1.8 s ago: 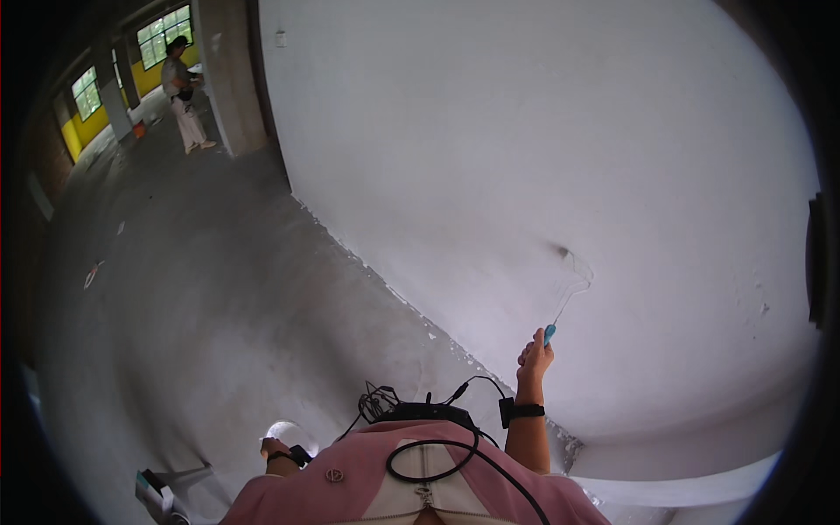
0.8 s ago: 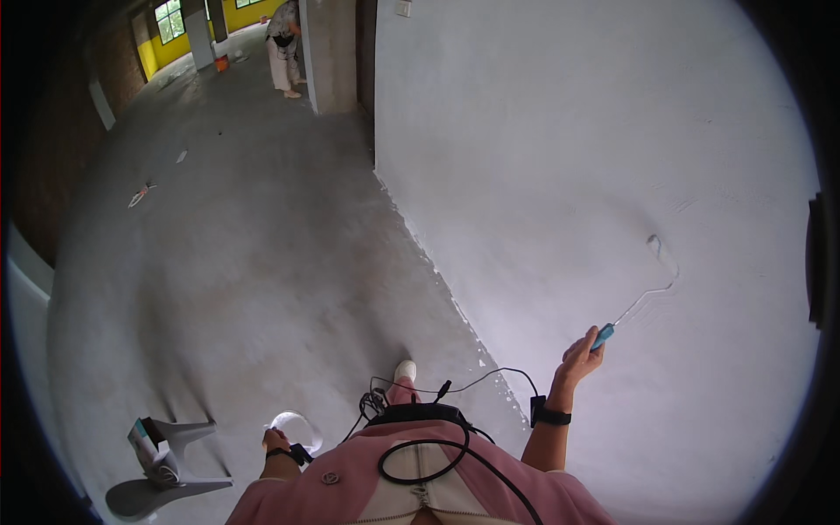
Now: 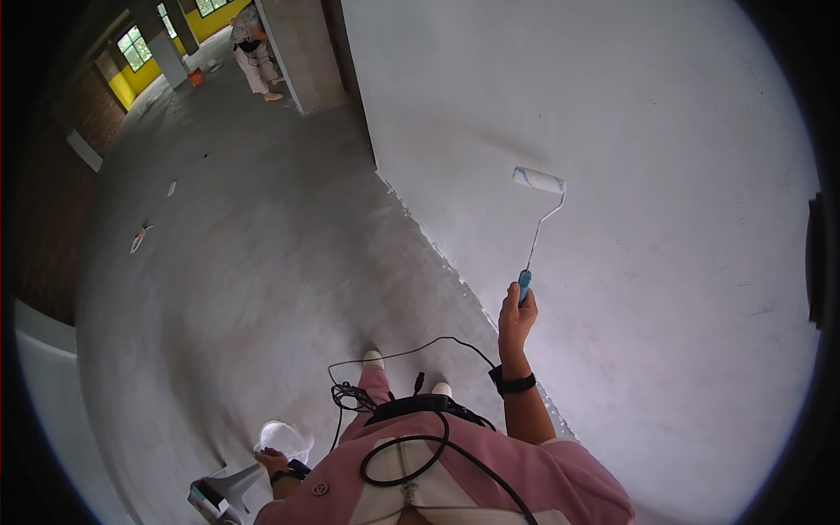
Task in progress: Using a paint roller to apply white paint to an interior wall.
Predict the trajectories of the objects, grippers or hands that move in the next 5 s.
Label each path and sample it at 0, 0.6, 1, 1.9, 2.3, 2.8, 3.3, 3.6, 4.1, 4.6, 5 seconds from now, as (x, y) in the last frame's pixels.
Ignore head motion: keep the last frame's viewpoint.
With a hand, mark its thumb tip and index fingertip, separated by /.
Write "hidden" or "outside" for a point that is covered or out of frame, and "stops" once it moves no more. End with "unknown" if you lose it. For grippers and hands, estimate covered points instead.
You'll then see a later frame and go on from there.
small paint roller with teal handle: (541, 223) (544, 172) (547, 159) (550, 182) (518, 198) (516, 190) (585, 137) (532, 169) (661, 57) hidden (664, 4)
small white plastic paint bucket: (283, 444) (272, 345) (268, 312) (275, 255) (282, 248) (288, 244) (295, 244) (284, 253) (287, 241) stops
left hand: (249, 449)/(260, 451) (240, 348)/(248, 351) (238, 300)/(248, 305) (256, 243)/(260, 249) (262, 236)/(266, 242) (271, 231)/(276, 238) (277, 236)/(282, 241) (268, 239)/(274, 245) (268, 230)/(275, 236) (274, 226)/(283, 234) (271, 225)/(280, 232)
right hand: (516, 285)/(511, 301) (505, 213)/(500, 230) (498, 193)/(491, 211) (508, 209)/(493, 221) (487, 225)/(469, 239) (493, 215)/(474, 232) (555, 167)/(535, 184) (502, 194)/(483, 210) (630, 84)/(637, 101) unknown

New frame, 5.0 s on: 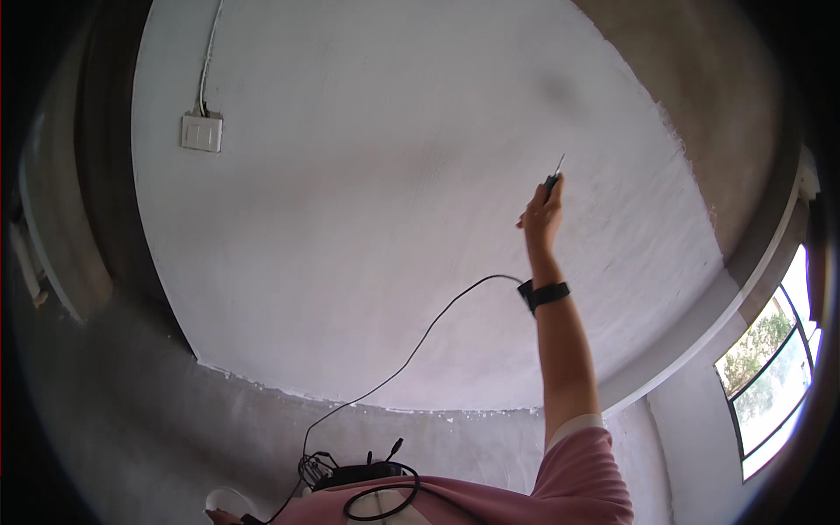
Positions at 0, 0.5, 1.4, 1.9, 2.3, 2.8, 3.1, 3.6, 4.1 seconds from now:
small paint roller with teal handle: (562, 159) (434, 304) (609, 65) (522, 152) (420, 279) (442, 221) (436, 216) (382, 295) (419, 202)
small white plastic paint bucket: (230, 507) (226, 507) (228, 501) (229, 514) (227, 503) outside outside outside outside
left hand: (203, 507)/(212, 504) (195, 511)/(207, 510) (209, 507)/(210, 509) (201, 512)/(214, 510) (200, 509)/(212, 511) outside outside/(202, 524) outside outside
right hand: (540, 186)/(556, 175) (419, 353)/(435, 336) (590, 97)/(602, 95) (486, 212)/(511, 194) (402, 335)/(419, 314) (421, 285)/(439, 264) (405, 280)/(415, 263) (365, 344)/(365, 353) (402, 266)/(390, 261)

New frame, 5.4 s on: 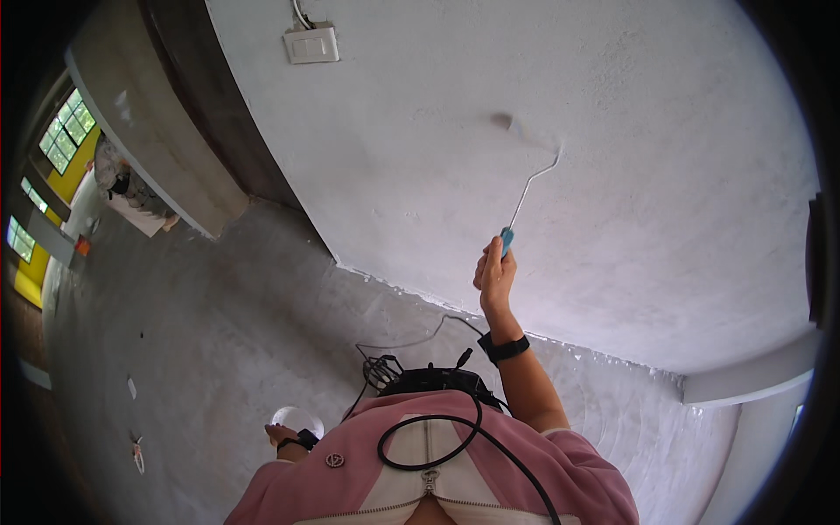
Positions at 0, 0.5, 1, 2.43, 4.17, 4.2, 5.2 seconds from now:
small paint roller with teal handle: (529, 181) (543, 140) (499, 192) (482, 155) (360, 230) (361, 234) (352, 270)
small white plastic paint bucket: (297, 428) (297, 398) (295, 407) (303, 415) (386, 281) (389, 285) (378, 315)
left hand: (263, 425)/(273, 424) (258, 398)/(268, 397) (266, 407)/(273, 404) (274, 415)/(283, 414) (365, 279)/(374, 284) (371, 282)/(377, 287) (359, 303)/(359, 306)
right hand: (499, 237)/(487, 253) (509, 200)/(496, 218) (474, 242)/(468, 261) (455, 214)/(452, 232) (378, 281)/(372, 292) (377, 284)/(371, 295) (332, 442)/(333, 441)

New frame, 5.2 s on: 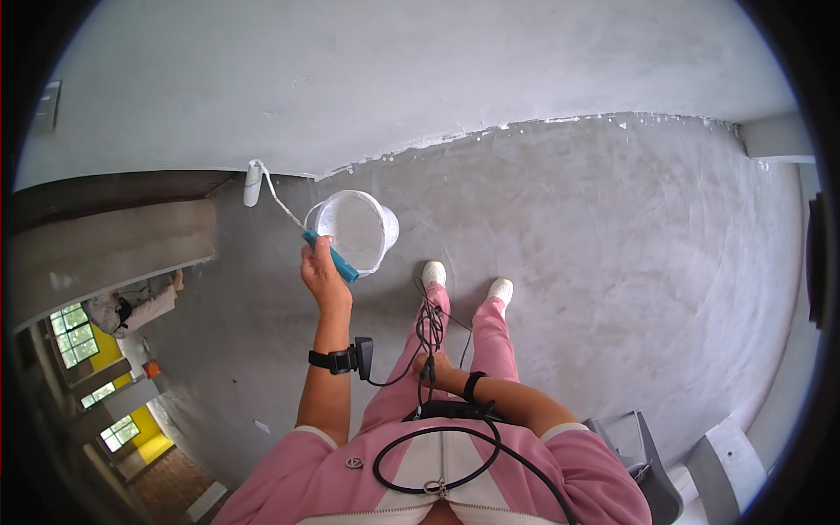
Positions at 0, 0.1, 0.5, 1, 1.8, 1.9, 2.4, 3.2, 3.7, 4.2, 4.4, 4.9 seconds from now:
small paint roller with teal handle: (286, 211) (293, 207) (292, 209) (309, 212) (393, 181) (404, 176) (426, 168) (426, 196) stops
small white plastic paint bucket: (354, 232) (360, 229) (345, 234) (343, 227) (399, 201) (407, 198) (421, 193) (416, 194) stops
left hand: (320, 239)/(327, 239) (325, 238)/(333, 239) (330, 242)/(336, 241) (340, 245)/(341, 244) (417, 214)/(413, 213) (424, 208)/(419, 208) (420, 191)/(420, 184) (404, 195)/(401, 187) (409, 192)/(407, 187) (401, 192)/(399, 185) stops
right hand: (418, 372)/(419, 369) (423, 371)/(425, 370) (446, 397)/(448, 399) (490, 395)/(493, 395) (434, 222)/(435, 223) (424, 216)/(423, 222) (447, 198)/(444, 198) (451, 197)/(457, 202) (439, 200)/(439, 197) stops

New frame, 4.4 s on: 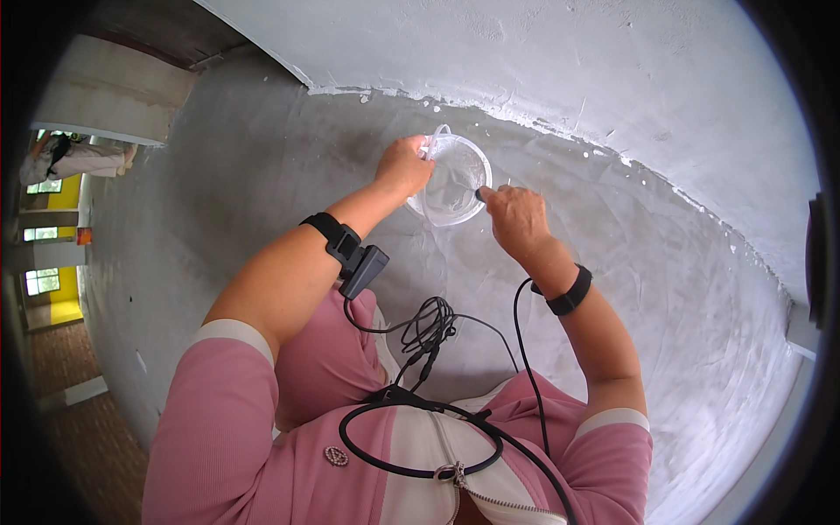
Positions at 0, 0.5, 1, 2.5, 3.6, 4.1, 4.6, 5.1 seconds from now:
small paint roller with teal handle: (466, 189) (463, 189) (503, 178) (674, 16) (617, 78) (615, 40) (637, 20) (611, 68)
small white plastic paint bucket: (450, 180) (445, 178) (449, 162) (455, 142) (457, 145) (442, 149) (459, 151) (452, 150)
left hand: (428, 163)/(430, 151) (423, 158)/(423, 147) (421, 142)/(422, 142) (438, 96)/(445, 102) (436, 97)/(440, 106) (430, 103)/(435, 110) (438, 102)/(444, 110) (444, 100)/(448, 108)
right hand: (498, 207)/(494, 205) (502, 206)/(502, 209) (568, 202)/(553, 201) (627, 78)/(617, 97) (587, 141)/(588, 155) (586, 111)/(594, 128) (617, 96)/(625, 122) (569, 129)/(571, 146)

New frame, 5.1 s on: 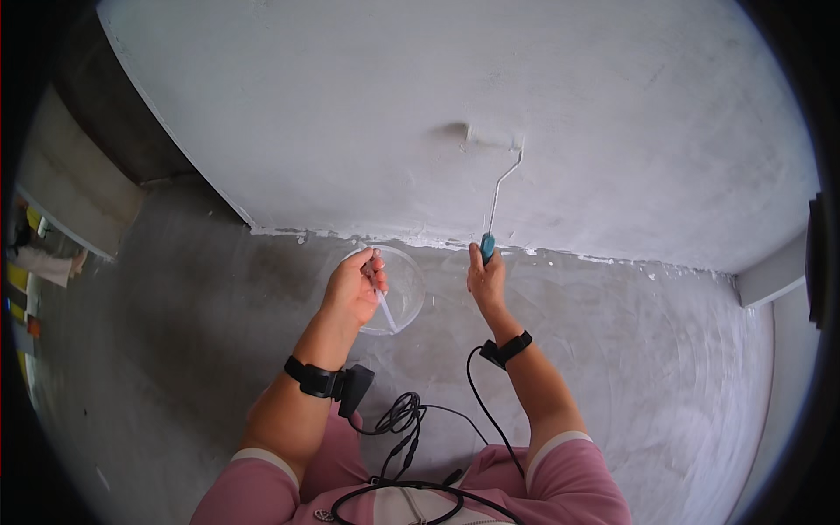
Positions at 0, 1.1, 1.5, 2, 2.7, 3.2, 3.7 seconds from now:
small paint roller with teal handle: (499, 184) (472, 158) (482, 140) (458, 197) (458, 217) (454, 173) (469, 201)
right hand: (471, 246)/(476, 259) (451, 234)/(451, 249) (461, 217)/(463, 233) (443, 263)/(445, 274) (449, 275)/(456, 283) (442, 241)/(452, 253) (457, 264)/(462, 277)

